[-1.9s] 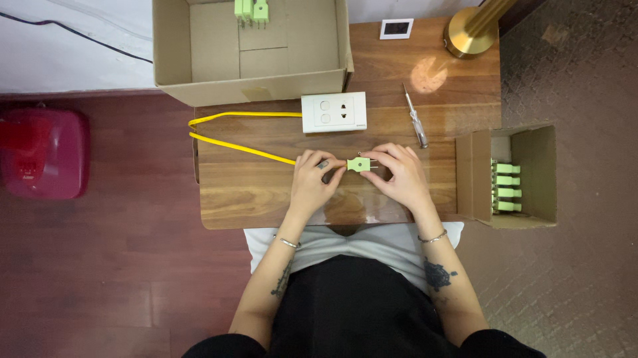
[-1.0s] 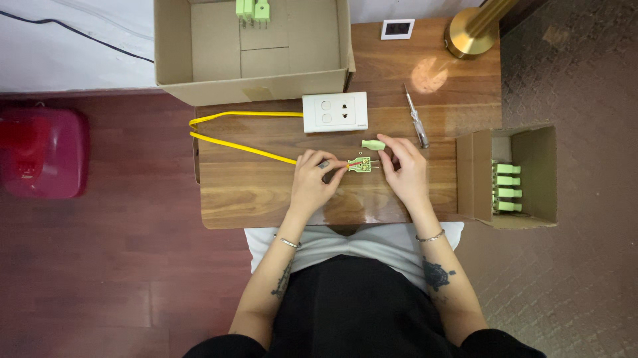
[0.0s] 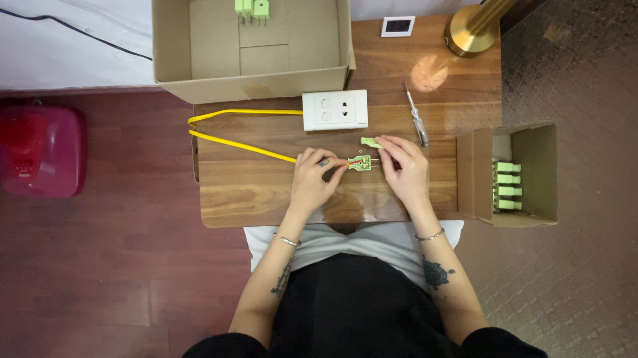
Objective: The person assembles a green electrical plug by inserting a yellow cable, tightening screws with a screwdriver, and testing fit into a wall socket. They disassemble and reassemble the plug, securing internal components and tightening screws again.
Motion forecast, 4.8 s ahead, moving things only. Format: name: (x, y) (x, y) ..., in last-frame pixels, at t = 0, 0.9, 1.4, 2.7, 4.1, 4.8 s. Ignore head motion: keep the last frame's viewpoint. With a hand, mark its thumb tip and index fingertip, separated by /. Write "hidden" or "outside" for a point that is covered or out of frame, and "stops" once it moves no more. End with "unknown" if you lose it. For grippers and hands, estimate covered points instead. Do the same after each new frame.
brass plug prong: (372, 159) (372, 159) (372, 160) (379, 146) stops
brass plug prong: (372, 165) (372, 165) (372, 166) (372, 166) (372, 158) (378, 149)
right hand: (381, 149)/(375, 142) (386, 147)/(383, 139) (375, 160)/(372, 159) (386, 148)/(385, 148) (379, 162)/(378, 161) (385, 155)/(382, 152)

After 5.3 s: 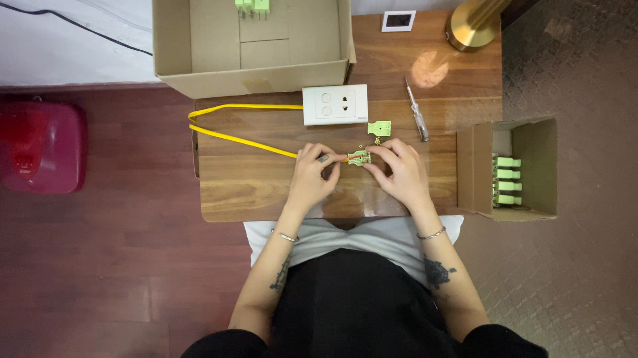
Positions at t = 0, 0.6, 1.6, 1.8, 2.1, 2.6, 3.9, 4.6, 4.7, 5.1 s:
yellow cable: (197, 128) (197, 137) (197, 145) stops
brass plug prong: (378, 143) (378, 143) (378, 143) (378, 143) (378, 143) (380, 143) (369, 160) stops
left hand: (339, 165)/(345, 161) (324, 155)/(327, 156) (323, 144)/(326, 144) (332, 149)/(336, 146) (359, 167)/(357, 150) stops
right hand: (366, 164)/(367, 149) (366, 164)/(367, 152) (367, 165)/(368, 153) (366, 165)/(368, 153) (366, 164)/(366, 152) (384, 149)/(387, 149) (372, 164)/(372, 162) (371, 163)/(371, 161) (371, 163)/(371, 160) (389, 146)/(388, 144)

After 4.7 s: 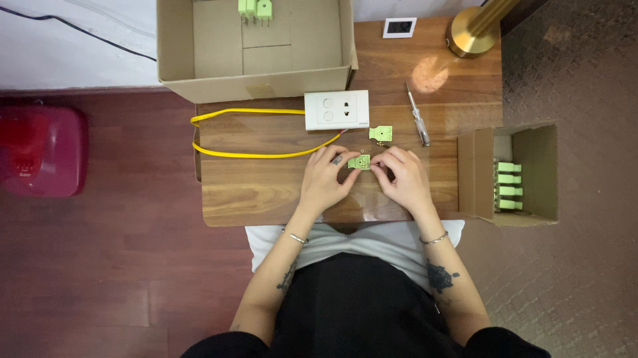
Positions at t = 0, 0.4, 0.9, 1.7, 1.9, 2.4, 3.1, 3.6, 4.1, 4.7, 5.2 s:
brass plug prong: (382, 144) (382, 144) (379, 147) (371, 159) stops
right hand: (372, 168)/(372, 165) (390, 151)/(389, 149) (388, 153)/(389, 152) (376, 159)/(377, 158) (378, 158)/(377, 158) (369, 167)/(370, 159) (370, 166)/(370, 159) (385, 146)/(384, 133) (388, 141)/(383, 133) (387, 142)/(389, 131) (384, 149)/(390, 132)

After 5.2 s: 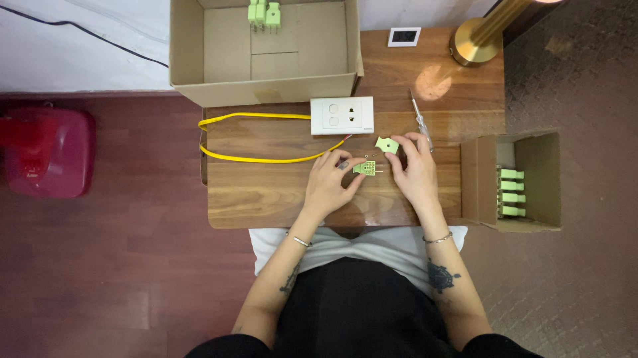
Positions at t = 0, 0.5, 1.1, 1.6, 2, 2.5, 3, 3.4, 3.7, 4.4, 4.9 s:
green plug cover half: (387, 145) (375, 162) (368, 168) (367, 168) (366, 171) (368, 169) hidden hidden hidden hidden hidden
left hand: (363, 177)/(365, 163) (363, 177)/(364, 156) (360, 181)/(364, 155) (361, 180)/(364, 157) (362, 178)/(362, 168) (362, 175)/(365, 164) (365, 181)/(367, 160) (358, 179)/(360, 161) (346, 173)/(351, 166) (349, 167)/(350, 164) (348, 168)/(348, 165)
right hand: (388, 154)/(394, 138) (376, 170)/(380, 152) (370, 176)/(371, 160) (369, 176)/(368, 161) (372, 176)/(370, 167) (376, 175)/(373, 171) (374, 174)/(376, 159) stops

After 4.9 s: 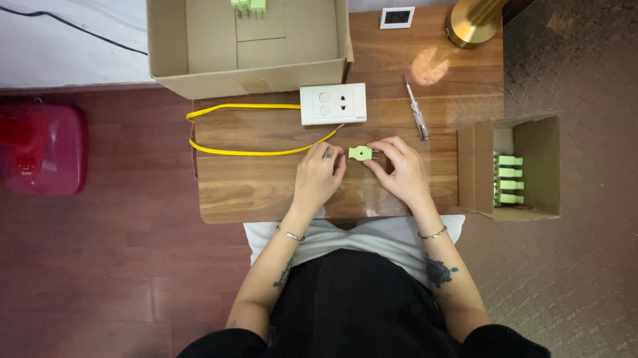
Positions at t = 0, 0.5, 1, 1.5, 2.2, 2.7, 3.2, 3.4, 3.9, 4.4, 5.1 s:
green plug cover half: hidden hidden hidden hidden hidden hidden (363, 163) (362, 164) (355, 141) stops
left hand: (341, 158)/(340, 156) (342, 161)/(341, 154) (341, 159)/(341, 156) (358, 160)/(359, 157) (357, 166)/(357, 159) (354, 168)/(358, 159) (349, 171)/(359, 162) (353, 171)/(360, 160) (357, 151)/(355, 141) (357, 150)/(356, 142) (359, 155)/(358, 147)
right hand: (368, 161)/(368, 147) (367, 161)/(368, 147) (368, 161)/(369, 147) (367, 164)/(367, 150) (367, 164)/(366, 149) (367, 164)/(366, 149) (365, 169)/(366, 154) (368, 164)/(369, 151) (374, 145)/(371, 141) (370, 145)/(369, 146) (363, 145)/(363, 145)

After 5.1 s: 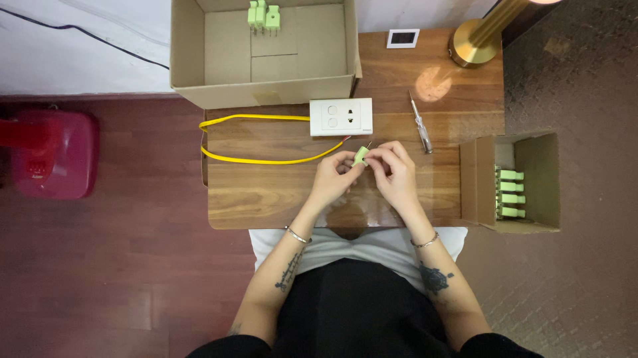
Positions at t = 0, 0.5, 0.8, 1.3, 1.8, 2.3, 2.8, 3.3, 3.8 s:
clear-handled screwdriver: (421, 124) (421, 124) (421, 124) (418, 125) (406, 166) (389, 177) (388, 179) (386, 174) (385, 173)
right hand: (369, 157)/(368, 157) (367, 157)/(364, 158) (392, 148)/(389, 144) (416, 138)/(428, 136) (410, 173)/(415, 168) (395, 187)/(395, 182) (392, 190)/(393, 183) (392, 182)/(394, 171) (394, 180)/(391, 167)

